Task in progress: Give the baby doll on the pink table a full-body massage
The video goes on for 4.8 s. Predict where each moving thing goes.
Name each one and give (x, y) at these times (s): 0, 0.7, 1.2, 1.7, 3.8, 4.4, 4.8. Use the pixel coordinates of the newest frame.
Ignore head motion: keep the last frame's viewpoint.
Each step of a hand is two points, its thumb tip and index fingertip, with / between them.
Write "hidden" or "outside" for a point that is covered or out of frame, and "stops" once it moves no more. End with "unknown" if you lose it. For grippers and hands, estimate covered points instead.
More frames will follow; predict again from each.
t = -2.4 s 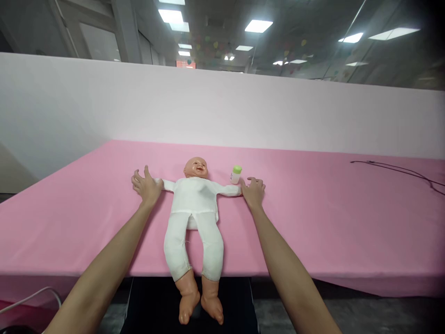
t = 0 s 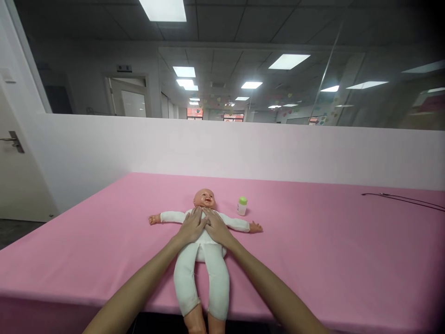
left hand: (207, 218)/(202, 209) (210, 224)/(205, 213) (200, 232)/(193, 219) (200, 220)/(191, 212) outside/(187, 326) (188, 224)/(190, 225) (146, 330)/(151, 316)
right hand: (203, 222)/(199, 208) (203, 230)/(201, 213) (207, 232)/(212, 219) (209, 222)/(214, 213) (243, 220)/(250, 232) (211, 212)/(215, 219) (244, 210)/(251, 217)

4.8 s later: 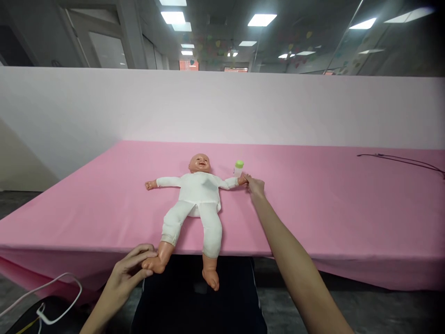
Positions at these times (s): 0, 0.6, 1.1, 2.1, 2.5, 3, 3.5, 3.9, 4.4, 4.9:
left hand: (154, 266)/(157, 256) (183, 191)/(186, 188) (151, 260)/(152, 249) (159, 239)/(160, 230) (183, 198)/(183, 192) (165, 248)/(166, 237) (179, 213)/(179, 204) (165, 258)/(166, 246) (185, 208)/(184, 201) (171, 237)/(171, 228)
right hand: (242, 172)/(248, 179) (213, 173)/(220, 181) (238, 169)/(243, 175) (234, 166)/(237, 171) (216, 172)/(222, 180) (235, 167)/(240, 174) (223, 165)/(228, 173) (240, 171)/(245, 178) (220, 170)/(226, 178) (237, 165)/(240, 171)

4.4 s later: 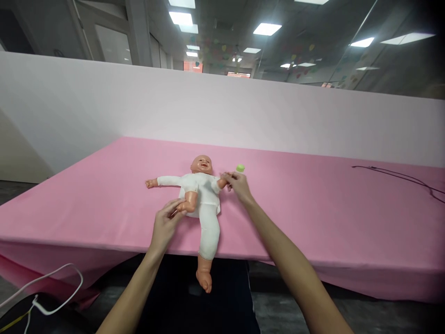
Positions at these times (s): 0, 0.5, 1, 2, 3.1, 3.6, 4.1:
left hand: (186, 208)/(186, 201) (171, 237)/(172, 227) (178, 230)/(179, 221) (178, 178)/(173, 172) (165, 176)/(158, 174) (172, 161)/(169, 165) (185, 163)/(183, 168)
right hand: (223, 172)/(227, 180) (239, 169)/(241, 175) (238, 172)/(240, 179) (211, 228)/(209, 207) (210, 262)/(203, 243) (214, 249)/(210, 241) (225, 214)/(230, 199)

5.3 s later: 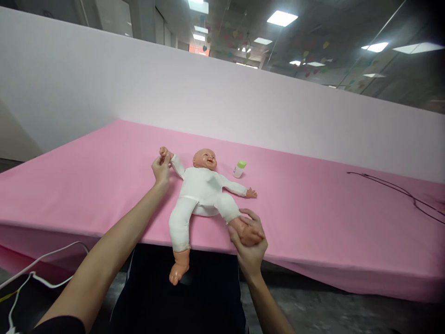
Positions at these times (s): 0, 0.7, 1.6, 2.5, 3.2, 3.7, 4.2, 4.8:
left hand: (170, 153)/(171, 157) (175, 155)/(175, 159) (187, 160)/(187, 161) (191, 164)/(190, 164) (201, 177)/(200, 173) (168, 154)/(170, 163) (188, 164)/(187, 165) (194, 170)/(192, 167)
right hand: (229, 224)/(238, 217) (238, 212)/(237, 199) (227, 217)/(226, 201) (227, 211)/(229, 199) (219, 197)/(221, 185) (227, 255)/(228, 233) (218, 211)/(221, 196) (218, 220)/(221, 203)

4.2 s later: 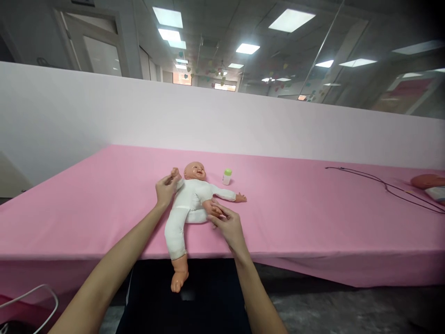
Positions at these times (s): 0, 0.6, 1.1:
left hand: (178, 177)/(177, 178) (183, 182)/(182, 180) (153, 176)/(143, 170)
right hand: (207, 215)/(210, 202) (207, 223)/(209, 208) (221, 265)/(219, 244)

